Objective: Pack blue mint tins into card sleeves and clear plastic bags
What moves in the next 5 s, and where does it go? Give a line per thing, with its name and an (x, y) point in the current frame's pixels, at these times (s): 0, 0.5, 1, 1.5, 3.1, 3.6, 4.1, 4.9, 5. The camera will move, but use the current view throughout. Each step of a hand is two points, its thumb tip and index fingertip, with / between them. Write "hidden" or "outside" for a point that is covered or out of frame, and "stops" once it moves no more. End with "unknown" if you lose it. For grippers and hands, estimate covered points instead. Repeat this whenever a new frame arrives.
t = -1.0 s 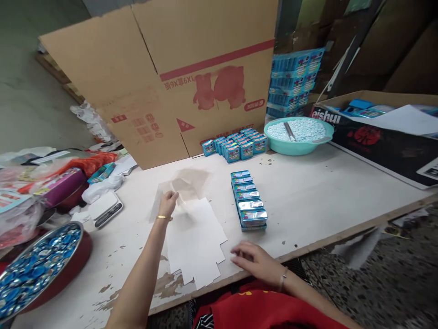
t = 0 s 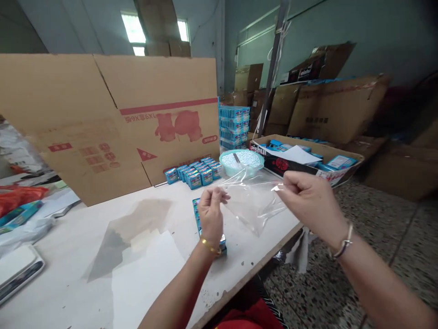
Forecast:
clear plastic bag: (250, 201) (266, 232) (260, 213) (259, 221) (261, 207) (255, 214) (248, 214) (237, 222) (239, 221)
card sleeve filled with six blue tins: (207, 226) (207, 226) (207, 226) (207, 226) (207, 226) (211, 220) (209, 238) (207, 279) (212, 277)
left hand: (218, 191)/(224, 198) (250, 232)/(256, 232) (262, 231)/(264, 222) unknown
right hand: (269, 187)/(290, 203) (254, 224)/(252, 229) (265, 215)/(267, 221) (274, 212)/(272, 215) (263, 205)/(258, 204) (233, 219)/(228, 219) (226, 226)/(220, 225) (230, 243)/(224, 243) (231, 236)/(226, 238)

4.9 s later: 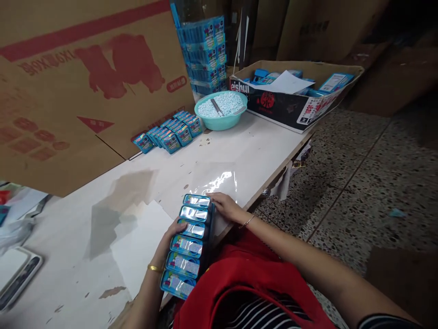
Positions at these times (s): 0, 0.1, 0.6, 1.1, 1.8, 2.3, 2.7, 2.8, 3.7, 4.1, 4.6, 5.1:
clear plastic bag: (216, 181) (218, 180) (222, 172) (218, 169) (214, 165) (198, 165) (187, 172) (189, 170) (184, 203) (181, 216) (187, 239) (190, 242)
card sleeve filled with six blue tins: (188, 245) (191, 242) (200, 229) (198, 221) (199, 223) (192, 196) (192, 195) (191, 208) (189, 243) (186, 238) (188, 245) (190, 240)
left hand: (186, 225)/(191, 222) (192, 221)/(196, 218) (200, 208)/(199, 198) (191, 192)/(192, 184) (191, 185)/(188, 189) (177, 184)/(177, 190) unknown
right hand: (211, 202)/(206, 203) (211, 196)/(207, 198) (211, 184)/(206, 184) (219, 188)/(212, 183) (219, 183)/(218, 187) (209, 188)/(203, 191) (212, 196)/(209, 194) (210, 199)/(207, 204) (205, 221)/(208, 226) (198, 218)/(200, 219) (209, 239)/(213, 241) (223, 249)/(229, 251)

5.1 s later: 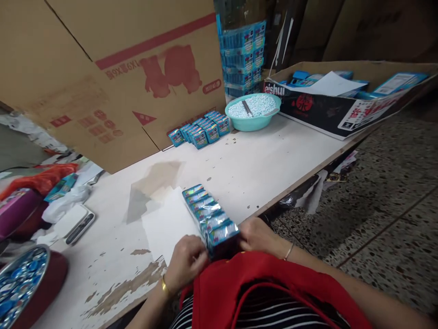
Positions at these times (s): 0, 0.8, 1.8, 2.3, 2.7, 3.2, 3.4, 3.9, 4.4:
clear plastic bag: (209, 218) (213, 196) (219, 174) (213, 200) outside outside outside outside hidden
card sleeve filled with six blue tins: (209, 218) (213, 196) (219, 174) (213, 200) outside outside outside outside hidden
left hand: (207, 246)/(204, 260) (221, 225)/(215, 211) (194, 162)/(190, 167) (171, 200)/(170, 207) unknown
right hand: (238, 231)/(242, 235) (237, 215)/(231, 205) (245, 169)/(248, 181) (237, 179)/(243, 186) outside outside outside outside outside

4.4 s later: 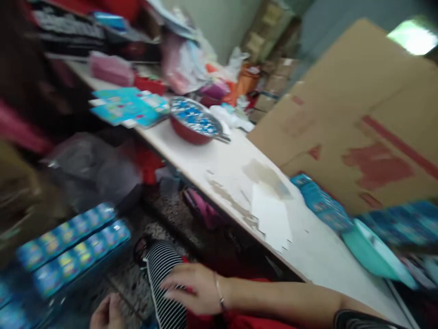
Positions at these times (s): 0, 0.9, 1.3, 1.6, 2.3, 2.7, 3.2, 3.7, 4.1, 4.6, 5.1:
white and blue folding card sleeve: (271, 216) (275, 209) (278, 205) (301, 204) (321, 253) (317, 251) (325, 256) (331, 257) (335, 252) (337, 249) (335, 246)
left hand: (119, 292)/(116, 287) (291, 237)/(290, 231) (292, 227)/(290, 229) (324, 228)/(333, 232) (343, 274)/(345, 280) (320, 261)/(330, 267) (335, 260)/(332, 262) (345, 266)/(341, 269) (365, 276)/(353, 273) (363, 270)/(365, 271) (362, 276)/(363, 245)
right hand: (168, 301)/(161, 296) (337, 259)/(322, 259) (336, 257)/(322, 254) (343, 255)/(346, 237) (362, 302)/(354, 287) (368, 299)/(352, 290) (381, 306)/(364, 296) (367, 300)/(355, 282) (360, 294)/(358, 275) (363, 288)/(363, 272) (354, 275)/(346, 269)

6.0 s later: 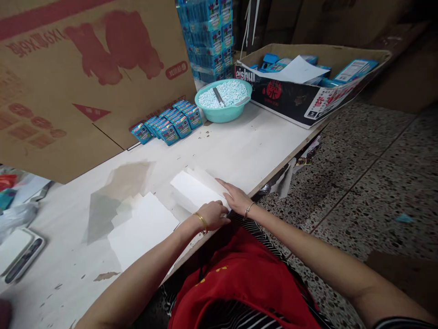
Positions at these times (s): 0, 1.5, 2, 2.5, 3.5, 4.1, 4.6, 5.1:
white and blue folding card sleeve: (200, 190) (211, 207) (207, 194) (209, 196) (209, 195) (215, 202) (217, 198) (214, 189)
left hand: (227, 219)/(226, 217) (198, 190)/(203, 192) (207, 203)/(207, 204) (206, 210)/(209, 208) (217, 211)/(217, 214) (195, 218)/(205, 216) (214, 223)/(215, 225) (217, 211)/(218, 201)
right hand: (224, 193)/(215, 178) (222, 188)/(219, 189) (216, 187)/(212, 176) (225, 204)/(226, 202) (228, 199)/(231, 197) (222, 232)/(225, 218) (241, 220)/(229, 217) (229, 206)/(225, 200)

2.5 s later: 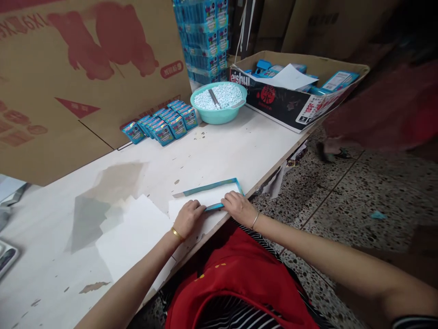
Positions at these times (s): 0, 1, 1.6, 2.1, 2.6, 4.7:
white and blue folding card sleeve: (207, 198) (207, 198) (214, 205) (215, 200) (213, 191) (181, 173)
left hand: (204, 212)/(207, 210) (216, 214)/(215, 216) (194, 221)/(204, 219) (213, 226)/(214, 228) (216, 214)/(217, 203) (162, 139)/(151, 121)
right hand: (223, 206)/(224, 204) (226, 201)/(229, 199) (221, 235)/(224, 221) (240, 222)/(228, 219) (228, 208)/(224, 202) (197, 182)/(191, 168)

